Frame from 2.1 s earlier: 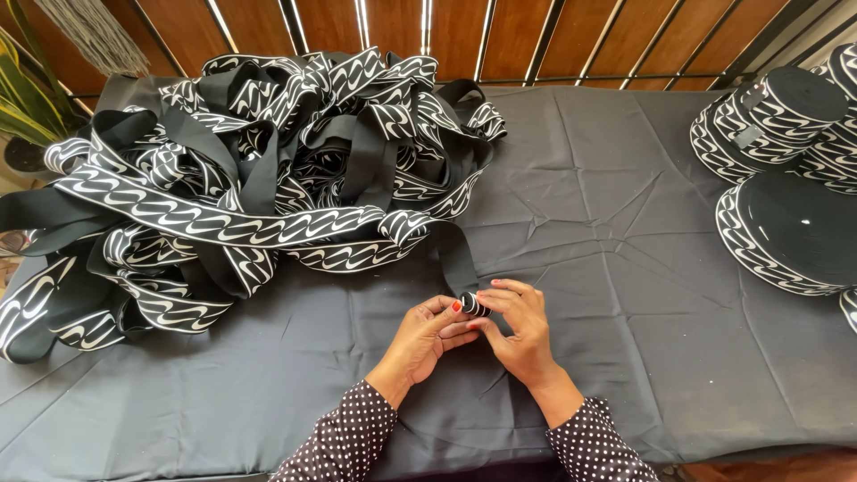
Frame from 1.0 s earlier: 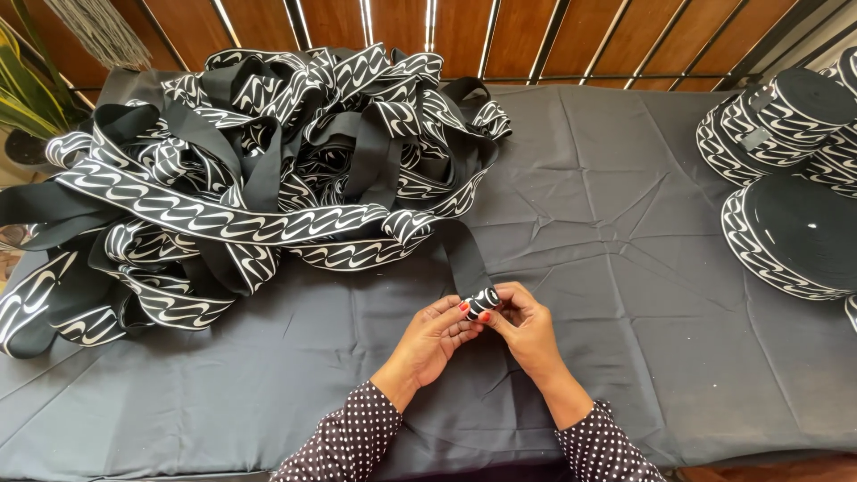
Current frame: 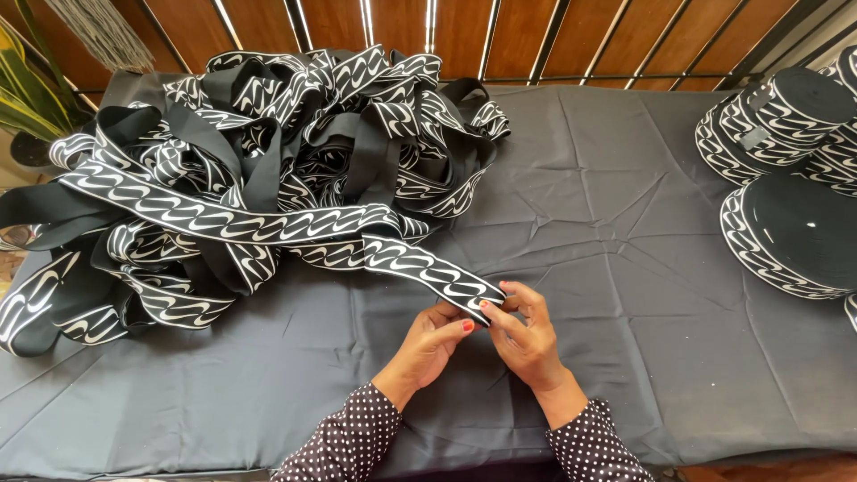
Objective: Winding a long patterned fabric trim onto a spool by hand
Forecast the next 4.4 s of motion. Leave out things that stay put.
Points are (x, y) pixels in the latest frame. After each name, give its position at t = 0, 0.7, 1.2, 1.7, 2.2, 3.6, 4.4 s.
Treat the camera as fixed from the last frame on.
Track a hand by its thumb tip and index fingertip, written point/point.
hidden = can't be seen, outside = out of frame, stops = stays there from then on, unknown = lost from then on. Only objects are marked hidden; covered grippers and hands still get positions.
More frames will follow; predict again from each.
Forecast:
small roll of black-and-white patterned trim: (490, 304) (480, 302) (486, 312) (480, 315) (482, 308) (469, 313) (455, 313)
left hand: (478, 321)/(479, 306) (474, 309)/(466, 294) (475, 316)/(469, 295) (471, 308)/(472, 305) (470, 311)/(470, 299) (461, 330)/(458, 306) (464, 325)/(451, 310)
right hand: (491, 311)/(484, 304) (476, 318)/(491, 301) (482, 318)/(484, 299) (479, 322)/(479, 298) (472, 321)/(483, 296) (465, 322)/(469, 304) (466, 340)/(461, 288)

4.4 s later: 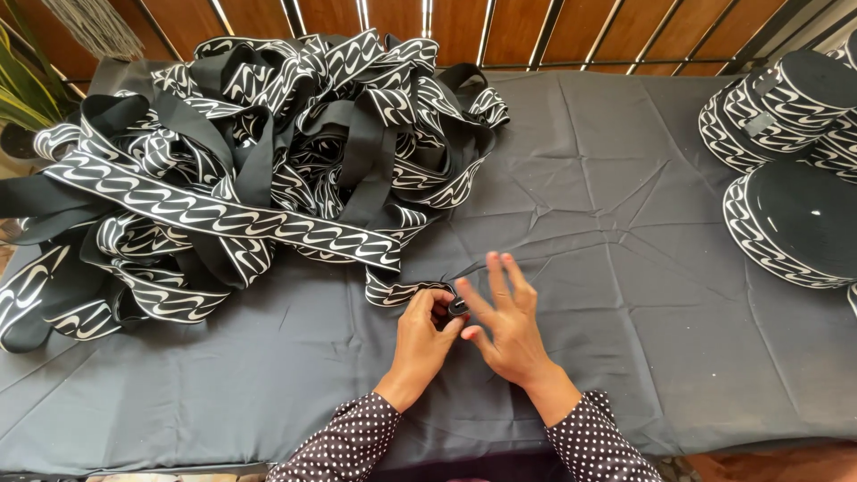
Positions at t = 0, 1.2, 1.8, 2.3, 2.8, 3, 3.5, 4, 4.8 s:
small roll of black-and-white patterned trim: (455, 307) (474, 298) (467, 304) (466, 300) (467, 301) (470, 300) (478, 296) (479, 298) (529, 280)
left hand: (465, 319)/(451, 304) (452, 308)/(464, 294) (464, 314)/(459, 295) (464, 313)/(456, 295) (458, 309)/(443, 299) (458, 306)/(440, 291) (469, 309)/(448, 293) (469, 313)/(456, 296) (466, 347)/(476, 336)
right hand: (467, 335)/(461, 282) (472, 306)/(472, 284) (474, 310)/(481, 284) (474, 303)/(479, 288) (469, 311)/(498, 268) (472, 312)/(496, 266) (481, 307)/(504, 262) (477, 309)/(484, 280) (519, 285)/(541, 267)

